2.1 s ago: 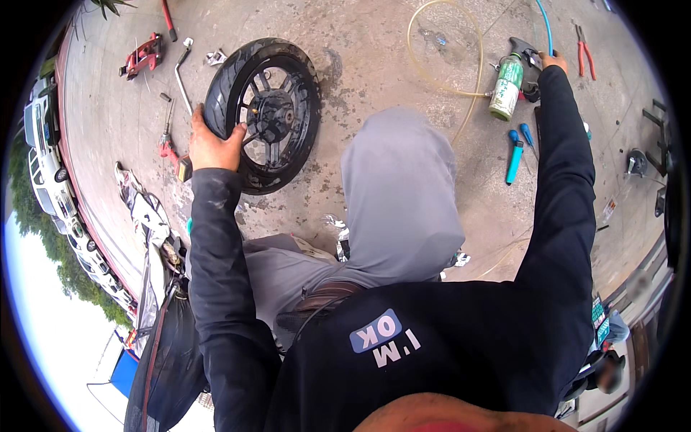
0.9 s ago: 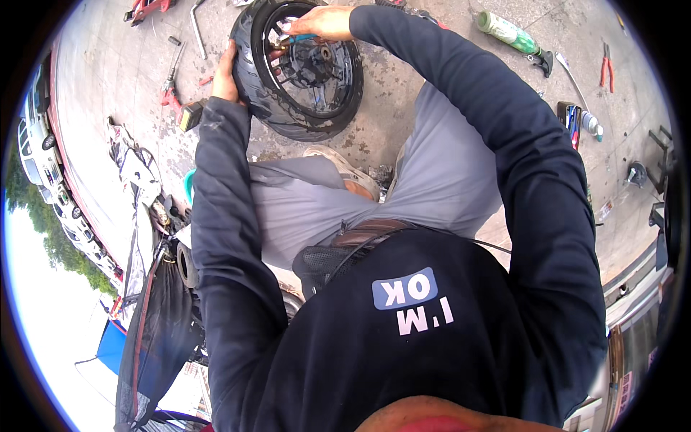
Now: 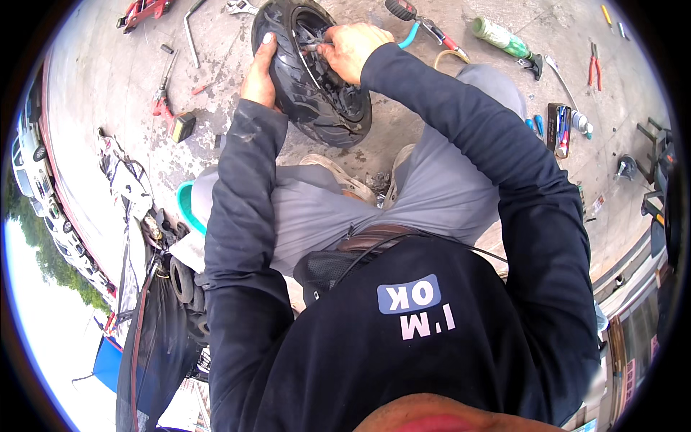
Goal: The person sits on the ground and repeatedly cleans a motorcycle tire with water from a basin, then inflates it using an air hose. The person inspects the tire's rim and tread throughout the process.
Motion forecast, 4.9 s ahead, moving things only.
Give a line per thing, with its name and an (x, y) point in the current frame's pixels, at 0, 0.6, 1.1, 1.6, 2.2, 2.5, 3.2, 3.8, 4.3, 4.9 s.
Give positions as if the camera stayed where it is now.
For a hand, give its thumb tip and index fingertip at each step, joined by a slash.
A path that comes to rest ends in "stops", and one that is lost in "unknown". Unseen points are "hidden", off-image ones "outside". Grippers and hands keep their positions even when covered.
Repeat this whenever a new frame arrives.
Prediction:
black motorcycle wheel with tire: (313, 71) (304, 71) (297, 73) (294, 77) (294, 76) (293, 77) (292, 75) (295, 74) (294, 74) (299, 80)
tire inflator gauge with blue air hose: (417, 23) (415, 17) outside outside outside outside outside outside outside outside
left hand: (266, 38)/(291, 35) (238, 45)/(266, 39) (220, 51)/(255, 45) (211, 67)/(241, 60) (213, 60)/(242, 56) (214, 63)/(241, 59) (211, 62)/(237, 57) (214, 61)/(242, 58) (214, 62)/(243, 59) (239, 70)/(221, 57)
right hand: (322, 49)/(333, 48) (426, 35)/(434, 29) outside outside outside outside outside outside outside outside

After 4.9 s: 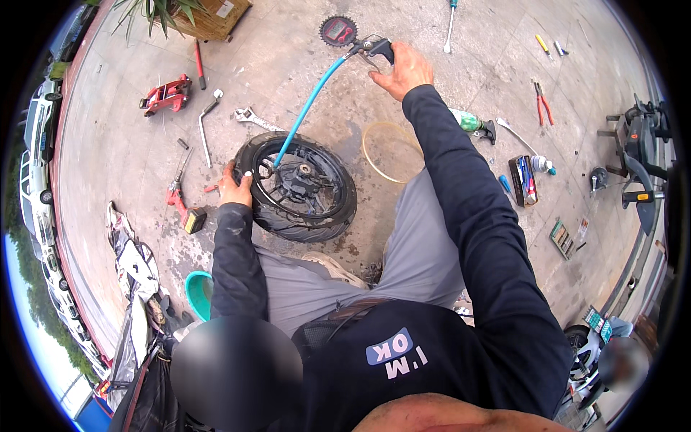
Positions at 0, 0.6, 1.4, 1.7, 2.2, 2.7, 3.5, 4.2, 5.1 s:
black motorcycle wheel with tire: (295, 186) (298, 191) (300, 190) (301, 191) (301, 189) (299, 189) (290, 190) (161, 337) (180, 364)
tire inflator gauge with blue air hose: (348, 55) (336, 65) (337, 64) (338, 65) (341, 61) (396, 101) (422, 168) hidden hidden
left hand: (247, 175)/(231, 162) (269, 182)/(267, 168) (265, 183)/(274, 169) (267, 184)/(272, 170) (268, 175)/(270, 161) (285, 179)/(293, 167) (250, 184)/(225, 170) (173, 380)/(160, 361) (190, 376)/(183, 368)
right hand: (375, 72)/(393, 48) (357, 59)/(377, 64) (359, 75)/(385, 53) (362, 76)/(386, 53) (369, 75)/(393, 52) (422, 117)/(438, 100) (474, 180)/(479, 176) (159, 268)/(154, 255) (177, 318)/(182, 320)

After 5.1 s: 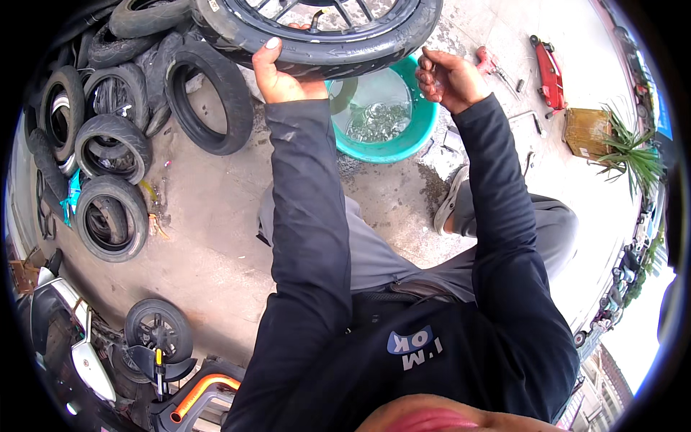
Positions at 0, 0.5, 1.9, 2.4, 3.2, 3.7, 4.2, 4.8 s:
black motorcycle wheel with tire: (318, 24) (352, 24) (495, 105) (484, 85) (491, 88) (492, 97) stops
left hand: (269, 45)/(286, 23) (328, 24)/(350, 11) (432, 89)/(452, 87) (445, 91)/(447, 78) (416, 72)/(436, 70) (433, 76)/(448, 70) (438, 79)/(449, 72) (442, 82)/(453, 74)
right hand: (424, 56)/(427, 72) outside/(384, 11) (569, 107)/(568, 89) (548, 105)/(539, 102) (569, 98)/(550, 94) (578, 100)/(563, 92) (582, 104)/(571, 93) (568, 114)/(552, 109)

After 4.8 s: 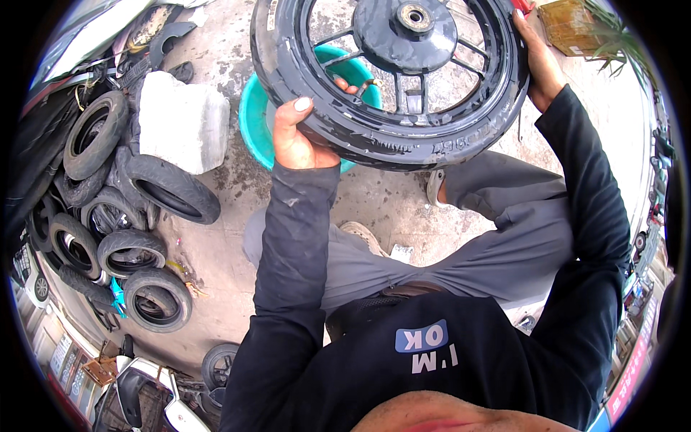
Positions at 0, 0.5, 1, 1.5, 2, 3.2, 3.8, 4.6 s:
black motorcycle wheel with tire: (391, 62) (391, 63) (402, 68) (507, 148) (507, 190) (497, 206) (479, 205) (480, 198)
left hand: (301, 102)/(324, 69) (303, 104)/(325, 72) (238, 100)/(326, 60) (435, 64)/(466, 76) (488, 168)/(495, 160) (485, 238)/(483, 199) (479, 258)/(495, 212) (483, 245)/(477, 199)
right hand: (516, 20)/(495, 22) (515, 23)/(495, 27) (510, 39)/(510, 27) (594, 147)/(592, 128) (562, 200)/(566, 180) (564, 197)/(577, 166) (566, 192)/(568, 171) (556, 163)/(569, 155)

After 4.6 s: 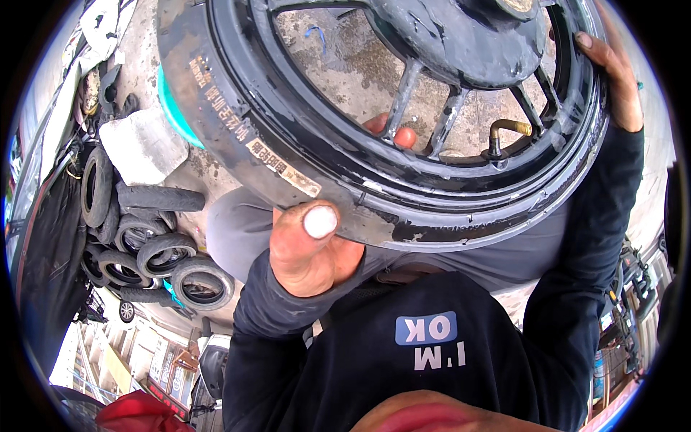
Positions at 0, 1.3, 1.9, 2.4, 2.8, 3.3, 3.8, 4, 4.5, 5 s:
black motorcycle wheel with tire: (394, 92) (412, 101) (404, 93) (406, 66) (445, 34) (443, 40) (442, 13) (472, 26) (473, 41) (456, 37)
left hand: (329, 215)/(345, 102) (280, 206)/(346, 101) (305, 184)/(374, 114) (293, 127)/(337, 88) (406, 34)/(383, 24) (426, 12)/outside outside outside (477, 10)/outside outside

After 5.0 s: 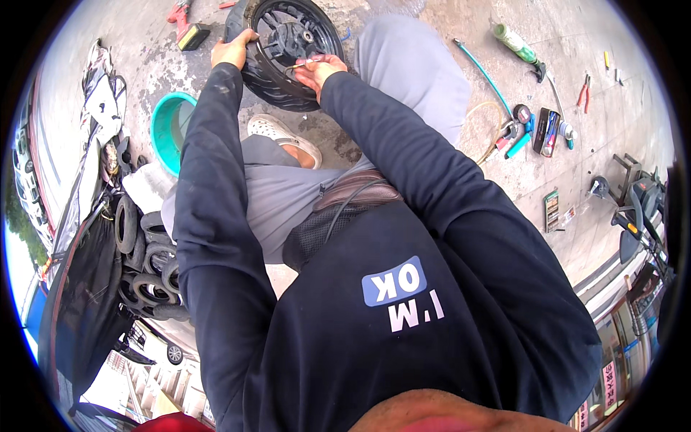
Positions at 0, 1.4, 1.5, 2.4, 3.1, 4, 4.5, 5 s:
left hand: (250, 35)/(234, 42) (239, 45)/(233, 44) (243, 42)/(236, 44) (246, 37)/(230, 42) (248, 38)/(229, 43) (251, 35)/(224, 39) (253, 33)/(227, 37) unknown
right hand: (308, 62)/(313, 59) (288, 75)/(286, 78) (289, 74)/(287, 77) (284, 69)/(291, 69) (286, 70)/(290, 73) (288, 70)/(287, 71) stops

